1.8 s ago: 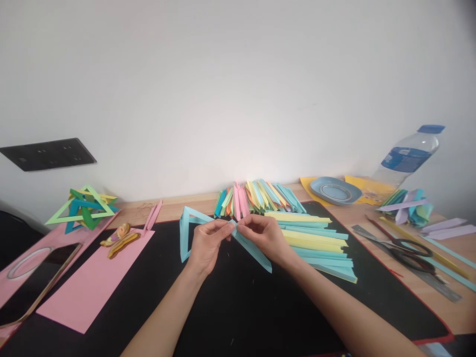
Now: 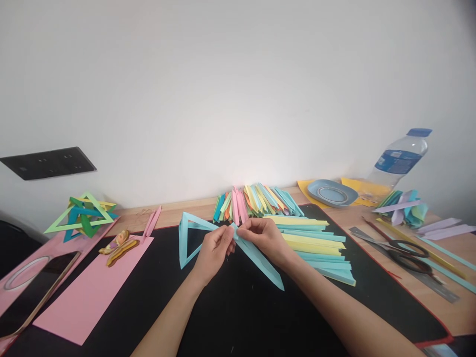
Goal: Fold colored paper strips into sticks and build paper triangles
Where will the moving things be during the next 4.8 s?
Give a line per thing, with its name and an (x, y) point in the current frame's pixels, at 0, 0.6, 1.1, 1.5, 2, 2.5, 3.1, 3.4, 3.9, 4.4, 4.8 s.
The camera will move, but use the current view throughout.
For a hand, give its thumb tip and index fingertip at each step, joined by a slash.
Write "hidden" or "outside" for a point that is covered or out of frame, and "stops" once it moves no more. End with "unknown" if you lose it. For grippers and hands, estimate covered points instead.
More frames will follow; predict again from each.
light blue folded paper strip: (257, 257) (261, 258) (262, 257) (261, 255) (264, 258) (263, 256) (234, 261) (232, 262) (232, 266) (237, 270) (235, 262)
left hand: (234, 227)/(232, 248) (234, 229)/(229, 248) (235, 232)/(230, 249) (234, 232)/(229, 247) (236, 236)/(230, 251) (236, 231)/(239, 246) (238, 231)/(243, 257) (239, 232)/(243, 260) (239, 231)/(247, 252) (245, 236)/(247, 270) (236, 231)/(241, 255)
right hand: (236, 233)/(240, 236) (236, 235)/(243, 237) (238, 233)/(243, 237) (239, 235)/(239, 234) (240, 243)/(239, 235) (240, 228)/(242, 225) (237, 233)/(238, 226) (237, 234)/(237, 224) (240, 224)/(236, 225) (241, 222)/(235, 221) (237, 232)/(235, 214)

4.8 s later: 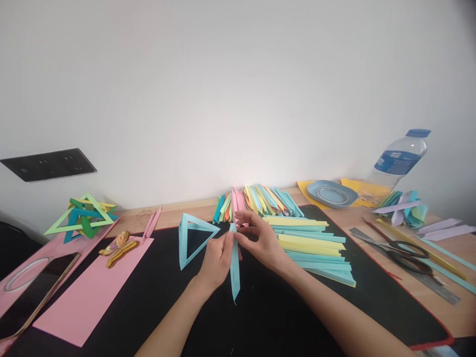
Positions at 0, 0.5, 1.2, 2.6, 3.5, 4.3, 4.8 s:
light blue folded paper strip: (234, 263) (239, 261) (233, 263) (231, 269) (239, 268) (233, 268) (226, 271)
left hand: (235, 232)/(241, 256) (237, 237)/(242, 252) (234, 231)/(240, 254) (242, 239)/(246, 260) (247, 241)/(253, 256) (244, 237)/(243, 251) (239, 232)/(243, 249)
right hand: (236, 233)/(234, 215) (240, 240)/(234, 211) (238, 227)/(238, 232) (240, 230)/(236, 241) (239, 223)/(239, 233) (235, 228)/(236, 229) (240, 223)/(236, 236)

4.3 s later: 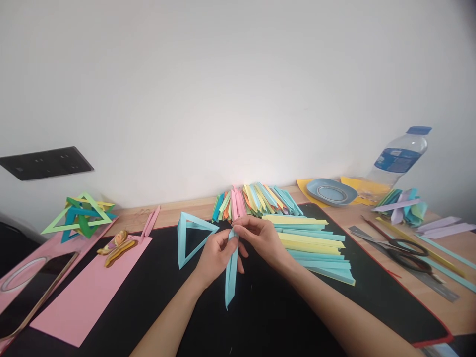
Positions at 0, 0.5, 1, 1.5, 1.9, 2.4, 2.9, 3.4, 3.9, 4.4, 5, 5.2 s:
light blue folded paper strip: (231, 268) (224, 271) (222, 275) (223, 276) (224, 275) (230, 260) (229, 255) (227, 266) (234, 254) (237, 230) (297, 176) (268, 191)
left hand: (243, 236)/(242, 250) (238, 231)/(241, 248) (241, 237)/(241, 257) (241, 237)/(241, 260) (241, 236)/(239, 260) (245, 235)/(246, 249) (235, 226)/(247, 241) (241, 231)/(243, 244) (246, 236)/(245, 248) (245, 235)/(248, 248) (237, 228)/(244, 234) (237, 229)/(243, 235)
right hand: (234, 227)/(234, 228) (238, 222)/(234, 235) (237, 232)/(238, 239) (237, 231)/(237, 238) (234, 232)/(233, 238) (236, 223)/(239, 231) (237, 223)/(238, 231) (234, 227)/(237, 235) (237, 220)/(243, 233) (233, 228)/(234, 239) (288, 183)/(286, 185) (273, 197)/(272, 191)

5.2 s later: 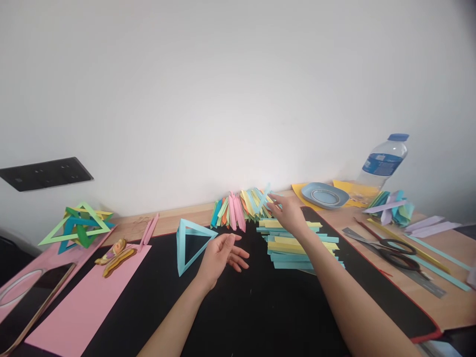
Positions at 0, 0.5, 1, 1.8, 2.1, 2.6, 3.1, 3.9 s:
light blue paper triangle frame: (191, 242) (191, 242) (191, 242) (171, 219) (187, 215) stops
stack of blue and yellow paper strips: (299, 250) (299, 250) (305, 263) (294, 264) (257, 258) (268, 270) (264, 269) (261, 272)
left hand: (236, 234)/(241, 240) (237, 235)/(242, 241) (239, 241)/(240, 241) (169, 217)/(158, 203) (177, 215)/(162, 198) (229, 249)/(228, 238) (220, 241)/(223, 233) (221, 244)/(228, 236)
right hand: (269, 202)/(269, 197) (287, 256)/(281, 217) (314, 296)/(286, 232) (315, 280)/(281, 247) (274, 272)/(249, 240) (296, 295)/(281, 235) (279, 299)/(278, 233) (274, 290)/(270, 269)

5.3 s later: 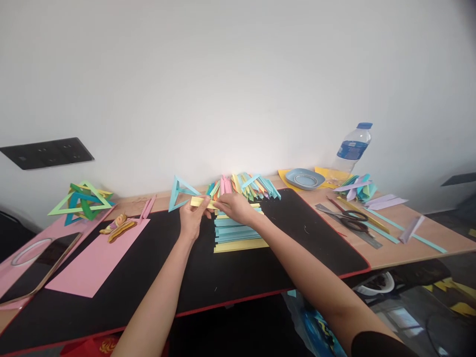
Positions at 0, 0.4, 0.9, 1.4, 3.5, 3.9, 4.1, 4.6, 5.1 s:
flat yellow paper strip: (210, 203) (211, 202) (223, 196) (234, 196) (234, 199) (230, 195) stops
bunch of purple, teal and green paper sticks: (358, 187) (358, 187) (358, 187) (358, 187) hidden (366, 147) (328, 161) (263, 185) (263, 184)
left hand: (210, 198)/(208, 197) (200, 197)/(201, 201) (208, 199)/(210, 202) (213, 203)/(218, 207) (215, 205)/(219, 204) (214, 203)/(216, 203) stops
right hand: (213, 204)/(222, 211) (226, 196)/(230, 205) (243, 183)/(235, 181) (211, 211)/(212, 212) unknown

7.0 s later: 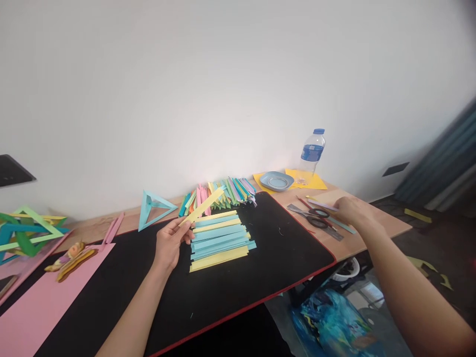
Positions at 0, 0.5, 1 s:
flat yellow paper strip: (202, 208) (195, 208) (191, 220)
lavender folded paper stick: (327, 207) (226, 179) hidden
yellow folded paper stick: (318, 202) (223, 176) hidden
right hand: (334, 210)/(336, 213) (237, 184)/(233, 179) (198, 204)/(195, 203)

